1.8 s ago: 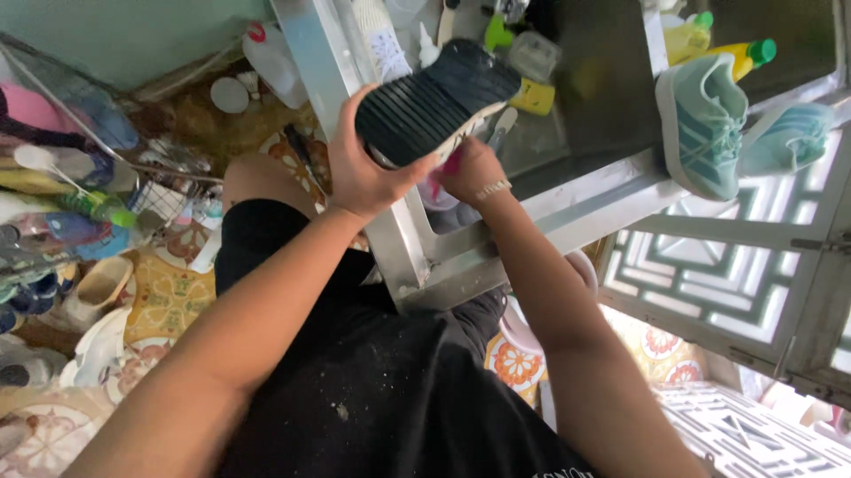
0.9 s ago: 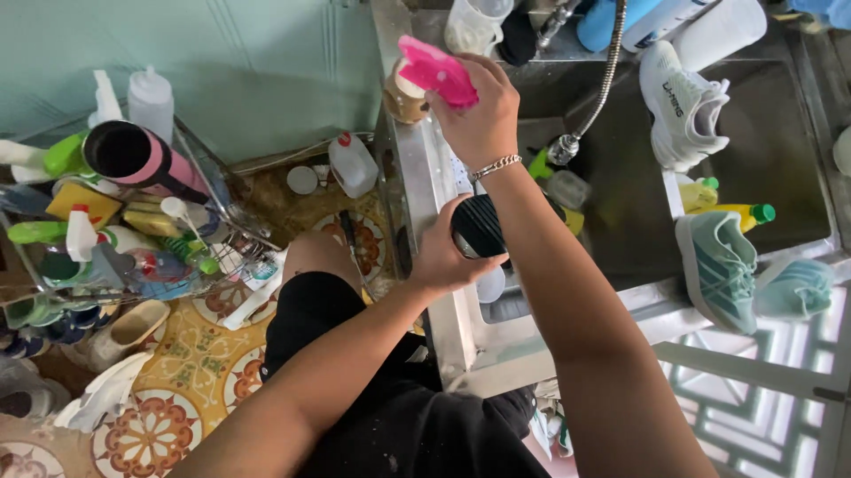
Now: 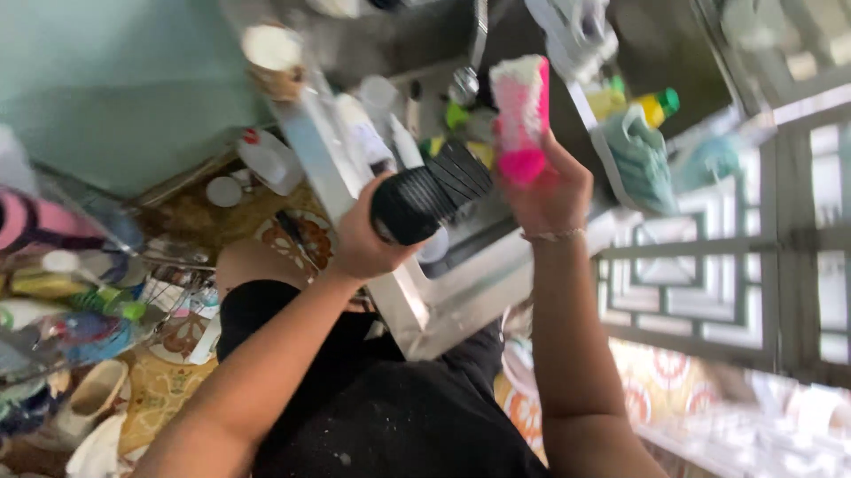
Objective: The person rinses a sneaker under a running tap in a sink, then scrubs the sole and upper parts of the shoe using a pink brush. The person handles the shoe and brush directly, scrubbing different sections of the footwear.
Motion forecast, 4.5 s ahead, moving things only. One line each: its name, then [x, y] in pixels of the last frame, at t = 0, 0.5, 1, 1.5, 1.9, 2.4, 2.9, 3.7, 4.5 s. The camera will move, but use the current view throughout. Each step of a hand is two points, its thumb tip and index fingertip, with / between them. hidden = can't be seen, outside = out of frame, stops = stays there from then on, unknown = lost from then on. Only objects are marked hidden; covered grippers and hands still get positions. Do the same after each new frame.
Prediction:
black-soled sneaker: [431, 194] [493, 253] [485, 236] [472, 207] [477, 218] [506, 215] [508, 213] [522, 239] [520, 220]
pink scrub brush: [521, 117] [560, 252] [551, 234] [555, 185] [552, 189] [554, 194] [541, 213] [579, 199] [546, 212]
left hand: [425, 239]/[389, 177] [462, 297]/[456, 248] [467, 303]/[449, 267] [436, 206]/[422, 146] [475, 119]/[509, 155] [480, 118]/[524, 151] [500, 132]/[528, 155] [519, 152]/[531, 155] [526, 155]/[527, 161]
right hand: [548, 133]/[516, 112] [551, 264]/[572, 235] [535, 223]/[533, 215] [516, 214]/[532, 162] [507, 216]/[526, 167] [529, 205]/[563, 183] [533, 214]/[559, 200] [552, 210]/[580, 198] [537, 218]/[557, 209]

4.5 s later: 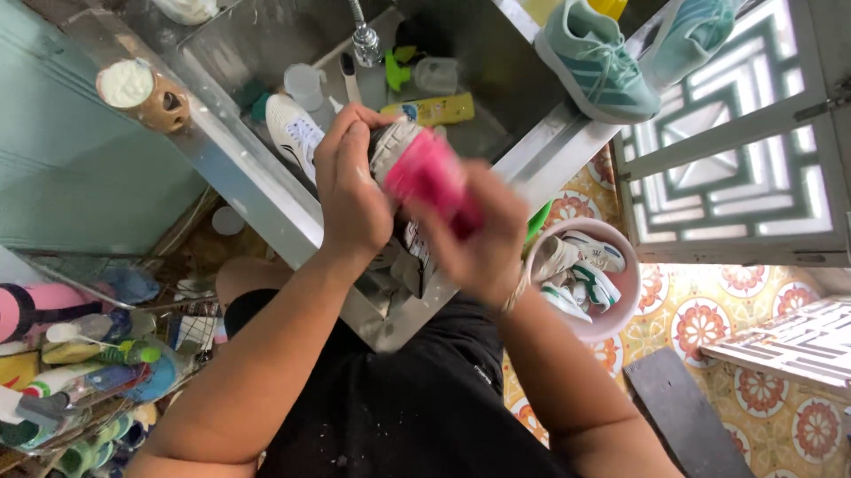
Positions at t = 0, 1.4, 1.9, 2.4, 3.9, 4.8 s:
black-soled sneaker: [402, 199] [404, 187] [401, 172] [403, 187] [389, 174] [380, 190]
pink scrub brush: [431, 181] [450, 163] [416, 212] [461, 156] [432, 217] [438, 203]
left hand: [376, 127]/[392, 131] [381, 113]/[395, 105] [381, 110]/[394, 100] [378, 116]/[392, 105] [372, 136]/[369, 109] [352, 151]/[350, 126]
right hand: [422, 190]/[442, 173] [428, 187]/[449, 178] [410, 205]/[432, 186] [428, 183]/[447, 166] [421, 223]/[441, 210] [416, 226]/[436, 216]

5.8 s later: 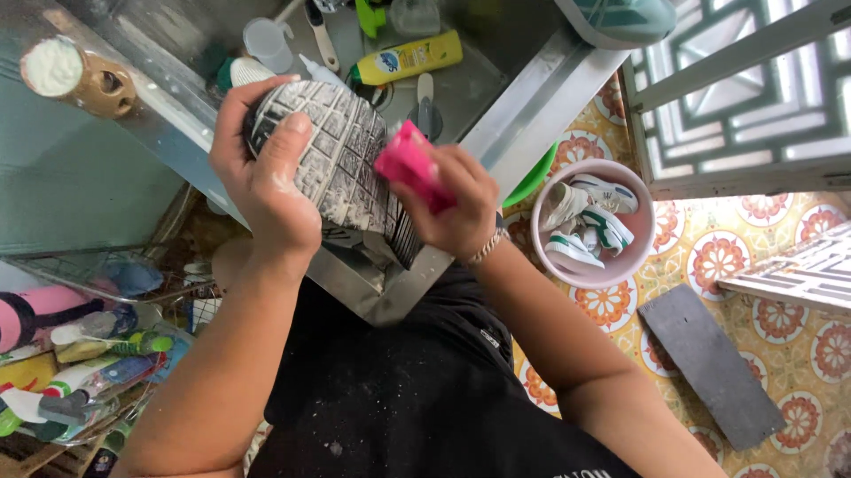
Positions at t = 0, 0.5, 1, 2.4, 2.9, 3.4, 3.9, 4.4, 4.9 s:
black-soled sneaker: [339, 166] [329, 160] [339, 167] [321, 152] [318, 158] [325, 164] [317, 171] [304, 189] [258, 276]
pink scrub brush: [415, 167] [395, 216] [422, 146] [411, 177] [417, 219] [424, 165] [414, 243] [449, 176] [380, 169]
left hand: [293, 124]/[290, 92] [282, 125]/[282, 91] [278, 131]/[284, 103] [265, 126]/[267, 101] [251, 132]/[254, 102] [261, 138]/[263, 104] [252, 147]/[251, 113] [218, 186]/[206, 157] [180, 356]/[171, 319]
right hand: [394, 197]/[408, 166] [388, 220]/[402, 190] [395, 187]/[408, 166] [400, 211]/[423, 199] [403, 227]/[420, 206] [410, 193]/[431, 189] [405, 234]/[424, 225] [437, 198]/[462, 197] [376, 179]/[394, 160]

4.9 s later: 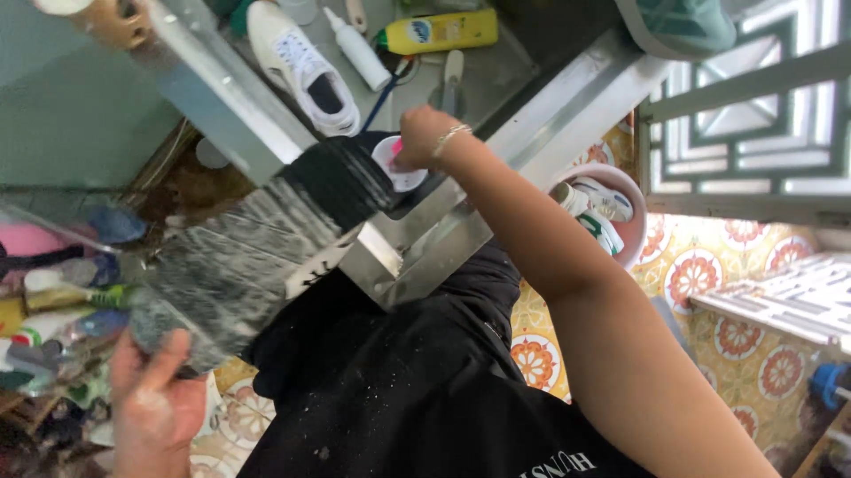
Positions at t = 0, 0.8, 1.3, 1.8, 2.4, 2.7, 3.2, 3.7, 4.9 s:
black-soled sneaker: [266, 252] [327, 265] [343, 267] [355, 258] [346, 256] [344, 252] stops
pink scrub brush: [398, 151] [445, 170] [411, 191] [443, 147] [446, 165] [449, 178] [455, 184] [385, 244] [342, 258]
left hand: [177, 330]/[168, 288] [296, 307]/[264, 251] [336, 301]/[309, 233] [338, 304]/[315, 240] [330, 291]/[309, 235] [324, 292]/[312, 242] [322, 294]/[308, 245] [340, 300]/[309, 241] [346, 313]/[299, 237]
right hand: [393, 162]/[412, 144] [436, 197]/[452, 139] [404, 200]/[424, 174] [418, 170]/[433, 147] [429, 185]/[454, 180] [434, 198]/[457, 188] [429, 209]/[440, 197] [383, 252]/[394, 228] [344, 283]/[347, 254]

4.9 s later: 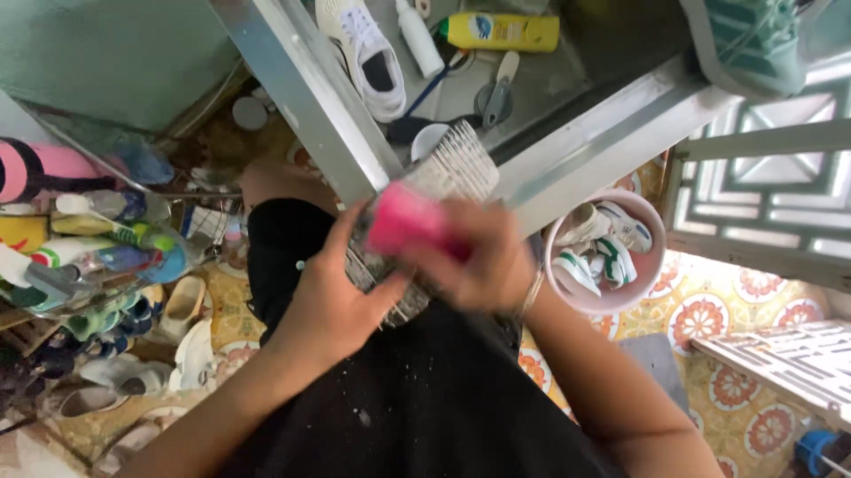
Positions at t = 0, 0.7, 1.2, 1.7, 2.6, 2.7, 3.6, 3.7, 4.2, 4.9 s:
black-soled sneaker: [419, 219] [408, 224] [389, 235] [389, 233] [392, 231] [399, 228] [407, 217] [406, 217] [404, 208] [405, 210]
pink scrub brush: [415, 226] [485, 156] [464, 183] [483, 148] [460, 161] [456, 197] [463, 213] [480, 197] [450, 228] [476, 197]
left hand: [406, 280]/[373, 199] [405, 271]/[371, 195] [371, 285]/[359, 213] [364, 277]/[355, 212] [383, 267]/[366, 202] [381, 264]/[362, 201] [369, 231]/[362, 195] stops
right hand: [412, 251]/[420, 223] [458, 178]/[476, 169] [457, 198]/[479, 184] [470, 166]/[486, 149] [455, 184]/[468, 160] [448, 207]/[461, 181] [451, 241]/[469, 217] [462, 223]/[479, 204] [440, 260]/[456, 238] [464, 212]/[476, 188]

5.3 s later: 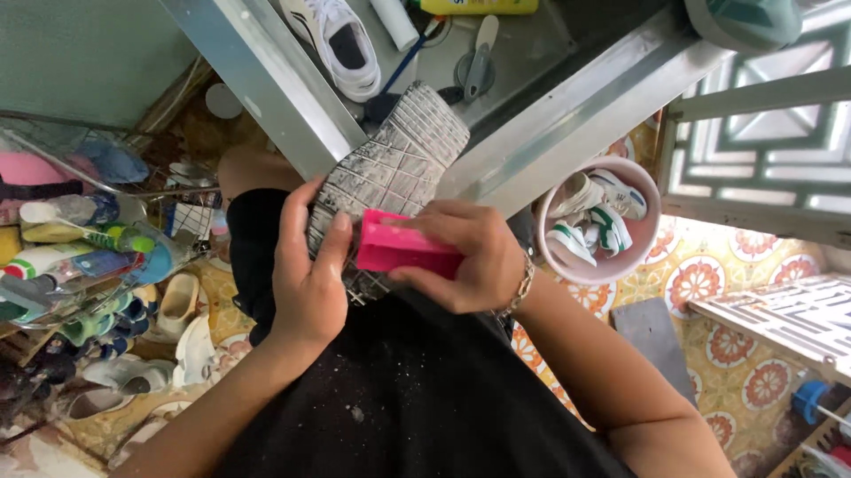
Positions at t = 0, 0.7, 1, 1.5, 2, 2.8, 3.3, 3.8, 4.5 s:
black-soled sneaker: [386, 186] [381, 201] [372, 199] [385, 198] [361, 195] [321, 188] [363, 208] [365, 226] [375, 226]
pink scrub brush: [406, 247] [443, 153] [430, 156] [377, 197] [497, 64] [442, 136] [502, 123] [457, 145] [428, 174]
left hand: [338, 217]/[333, 180] [337, 214]/[335, 171] [264, 215]/[337, 163] [269, 221]/[341, 160] [301, 222]/[302, 181] [241, 242]/[234, 205] [324, 252]/[304, 200] [342, 249]/[326, 204] [360, 251]/[339, 201]
right hand: [410, 253]/[427, 235] [425, 192]/[468, 158] [409, 194]/[443, 181] [373, 225]/[392, 193] [473, 80]/[492, 79] [421, 123]/[425, 118] [492, 150]/[516, 104] [452, 159]/[471, 123] [438, 175]/[450, 138]

